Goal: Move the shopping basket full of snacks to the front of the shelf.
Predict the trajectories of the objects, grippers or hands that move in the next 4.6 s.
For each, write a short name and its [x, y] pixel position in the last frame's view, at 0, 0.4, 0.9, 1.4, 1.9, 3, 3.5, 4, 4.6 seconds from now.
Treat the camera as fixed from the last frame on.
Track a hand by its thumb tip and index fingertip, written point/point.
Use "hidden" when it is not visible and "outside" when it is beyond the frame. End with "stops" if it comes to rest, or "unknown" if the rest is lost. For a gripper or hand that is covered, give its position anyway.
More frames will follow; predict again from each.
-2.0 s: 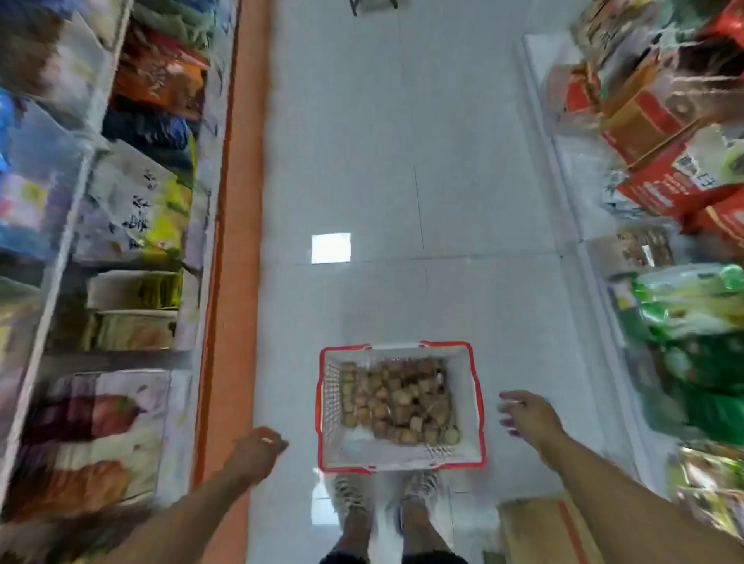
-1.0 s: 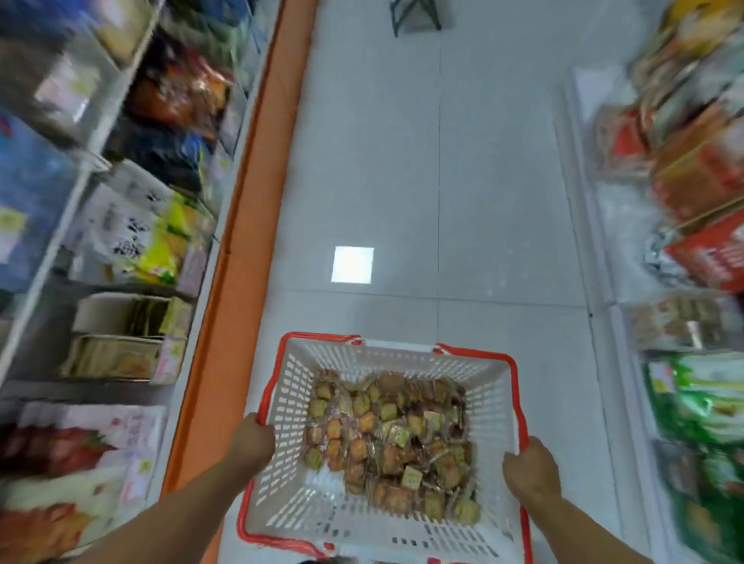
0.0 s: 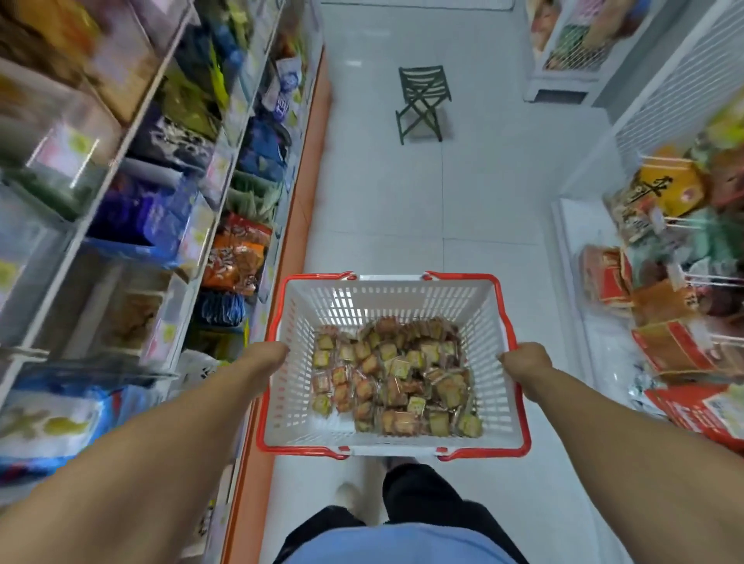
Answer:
white shopping basket with red handles: [393, 366] [407, 253] [399, 130] [395, 46] [392, 3] outside outside [364, 45] [361, 94]
left hand: [285, 353]/[276, 359] [311, 237]/[297, 250] [318, 119]/[311, 134] [323, 46]/[320, 56] [328, 9]/[325, 23] [340, 12]/[342, 27] [343, 19]/[349, 37] [356, 69]/[361, 77] [353, 121]/[357, 128]
right hand: [498, 356]/[505, 359] [500, 234]/[508, 240] [477, 107]/[484, 115] [460, 23]/[465, 30] outside outside outside [367, 18]/[370, 23] [361, 70]/[362, 74]

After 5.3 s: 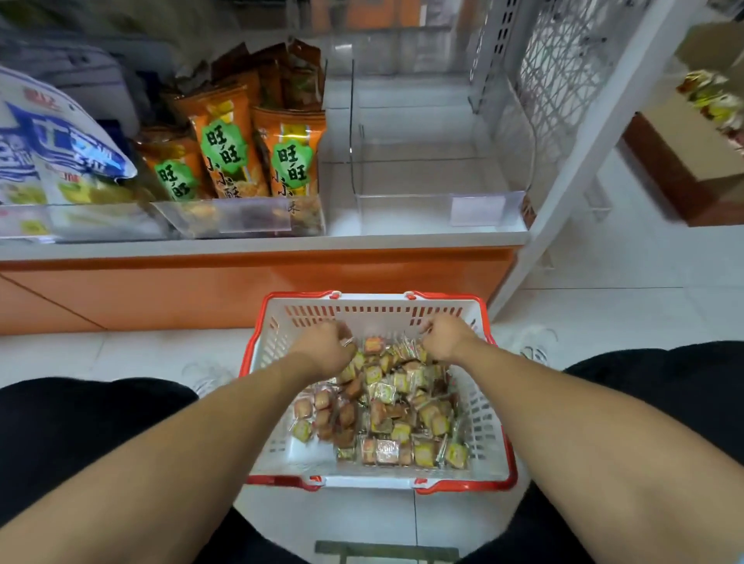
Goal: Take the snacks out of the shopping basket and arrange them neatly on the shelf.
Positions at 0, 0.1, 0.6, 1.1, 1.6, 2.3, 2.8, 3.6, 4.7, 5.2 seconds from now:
bunch of small wrapped cakes: hidden hidden hidden hidden [390, 361] [429, 400] [410, 195] [403, 152] [430, 142] [417, 142]
bunch of small wrapped cakes: hidden hidden hidden hidden [354, 365] [367, 334] [369, 228] [350, 157] [363, 162] [352, 148]
left hand: [353, 346]/[350, 335] [368, 362]/[366, 354] [375, 377]/[373, 367] [364, 369]/[363, 353] [371, 383]/[365, 364] [377, 327]/[381, 335] [390, 215]/[401, 215] [364, 137]/[361, 131] [358, 157]/[365, 134] [373, 130]/[362, 118]
right hand: [428, 343]/[418, 338] [416, 354]/[407, 346] [402, 358]/[402, 333] [407, 355]/[398, 346] [393, 383]/[388, 365] [436, 409]/[422, 388] [417, 194]/[396, 180] [415, 140]/[399, 145] [436, 149]/[415, 124] [420, 141]/[397, 136]

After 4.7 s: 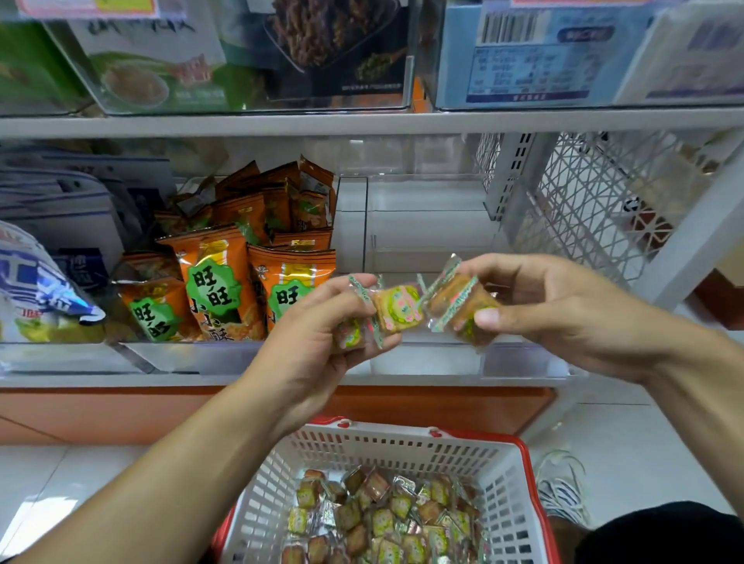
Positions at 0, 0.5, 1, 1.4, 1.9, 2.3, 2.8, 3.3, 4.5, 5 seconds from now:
bunch of small wrapped cakes: [462, 305] [442, 290] [388, 243] stops
bunch of small wrapped cakes: [378, 316] [365, 303] [405, 319] [403, 321] [386, 318] [380, 316] [382, 318] [398, 306] [388, 269] [386, 269]
left hand: [372, 310]/[381, 285] [392, 291]/[378, 264] [438, 311]/[363, 258] [436, 315]/[367, 258] [385, 279]/[355, 268] [349, 297]/[370, 284] [363, 295]/[367, 276] [359, 283]/[385, 268] [403, 323]/[355, 257] [365, 372]/[353, 366]
right hand: [474, 327]/[443, 285] [448, 296]/[418, 282] [392, 258]/[381, 240] [390, 249]/[403, 230] [372, 205]/[378, 219] [398, 330]/[395, 292] [392, 354]/[400, 311] [407, 339]/[404, 285] [385, 264]/[409, 234] [409, 366]/[400, 368]

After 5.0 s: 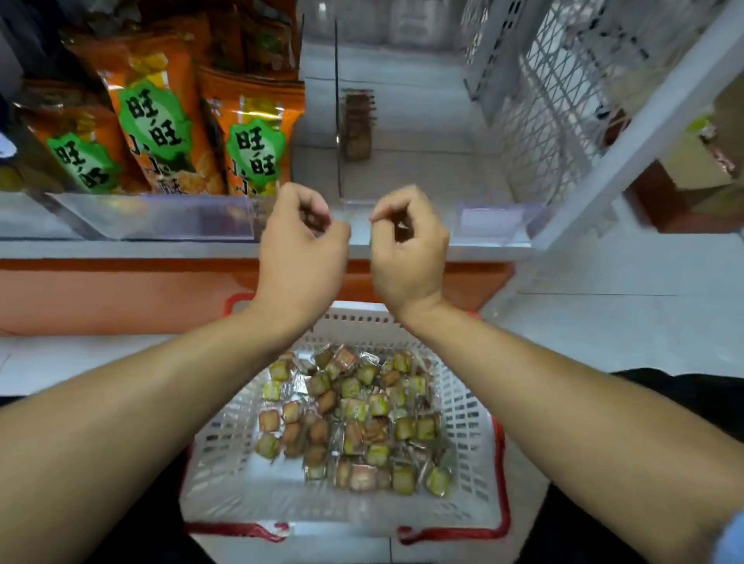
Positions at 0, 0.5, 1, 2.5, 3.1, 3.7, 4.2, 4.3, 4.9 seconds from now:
bunch of small wrapped cakes: hidden hidden hidden [411, 97] [412, 90] [416, 123] [384, 142] [371, 145] [362, 153]
bunch of small wrapped cakes: hidden hidden hidden [391, 179] [365, 183] [371, 198] [381, 208] stops
bunch of small wrapped cakes: hidden hidden hidden [357, 192] [323, 148] [326, 154] [345, 158] stops
left hand: [339, 225]/[327, 212] [323, 428]/[343, 380] [363, 436]/[357, 396] [373, 153]/[400, 160] [375, 138]/[370, 147] [382, 158]/[361, 147] [397, 171]/[370, 157] [399, 177]/[371, 161] [397, 174]/[372, 154]
right hand: [385, 220]/[376, 216] [423, 416]/[379, 371] [385, 424]/[372, 392] [394, 151]/[406, 55] [406, 128]/[398, 68] [406, 147]/[392, 121] [395, 157]/[389, 123] [377, 158]/[373, 133] [361, 146]/[388, 100]

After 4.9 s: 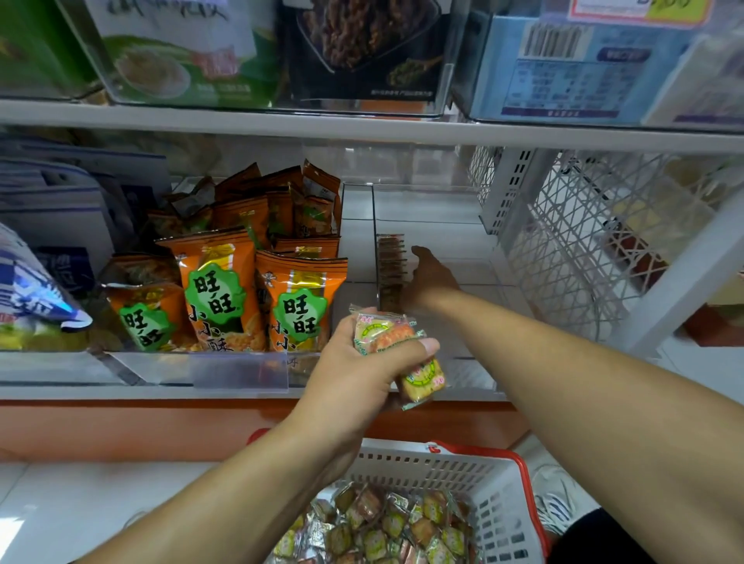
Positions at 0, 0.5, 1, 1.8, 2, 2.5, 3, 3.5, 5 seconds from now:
bunch of small wrapped cakes: [421, 379] [395, 346] [424, 345] [447, 342] [442, 363] [429, 386] [436, 312] [394, 309] [392, 312]
bunch of small wrapped cakes: [381, 333] [342, 323] [354, 336] [326, 321] [348, 332] [363, 341] [373, 350] [383, 360] [409, 293]
left hand: [435, 348]/[407, 321] [391, 303]/[383, 303] [378, 304]/[379, 310] [375, 322]/[351, 307] [395, 341]/[369, 312] [416, 358]/[392, 330] [392, 325]/[358, 293] [406, 336]/[387, 314] [366, 325]/[356, 298]
right hand: [391, 290]/[414, 247] [387, 366]/[382, 327] [405, 369]/[401, 326] [446, 369]/[431, 335] [450, 390]/[438, 345] [443, 394]/[415, 338] [431, 333]/[436, 299] [395, 309]/[403, 286] [411, 313]/[419, 281]

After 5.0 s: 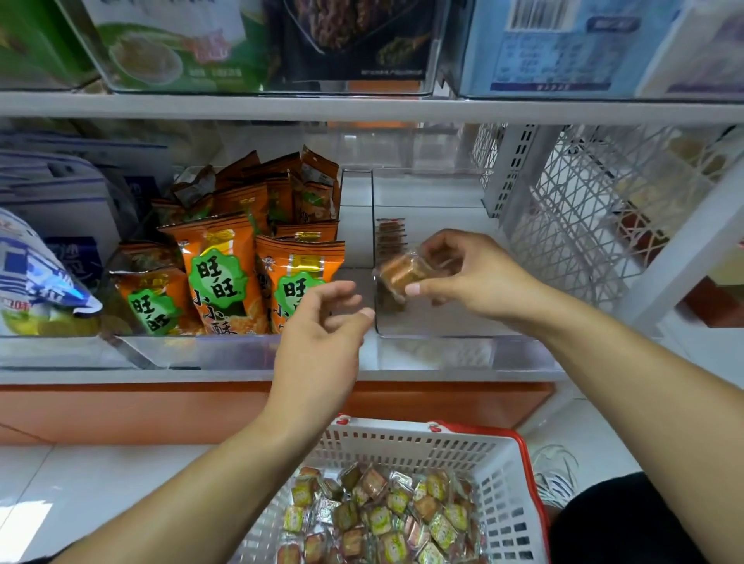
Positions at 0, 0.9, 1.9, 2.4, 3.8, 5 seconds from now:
bunch of small wrapped cakes: [406, 276] [393, 312] [392, 310] [392, 310] [392, 310] hidden
bunch of small wrapped cakes: hidden hidden hidden hidden [439, 348] [405, 349]
bunch of small wrapped cakes: hidden hidden hidden hidden [393, 394] [358, 372]
left hand: [363, 308]/[353, 282] [409, 347]/[380, 271] outside/[377, 540] outside/[387, 533] [409, 373]/[425, 349] [386, 326]/[393, 329]
right hand: [408, 295]/[416, 264] [391, 315]/[412, 261] [436, 524]/[414, 502] outside/[416, 515] [450, 363]/[440, 345] [417, 366]/[391, 314]

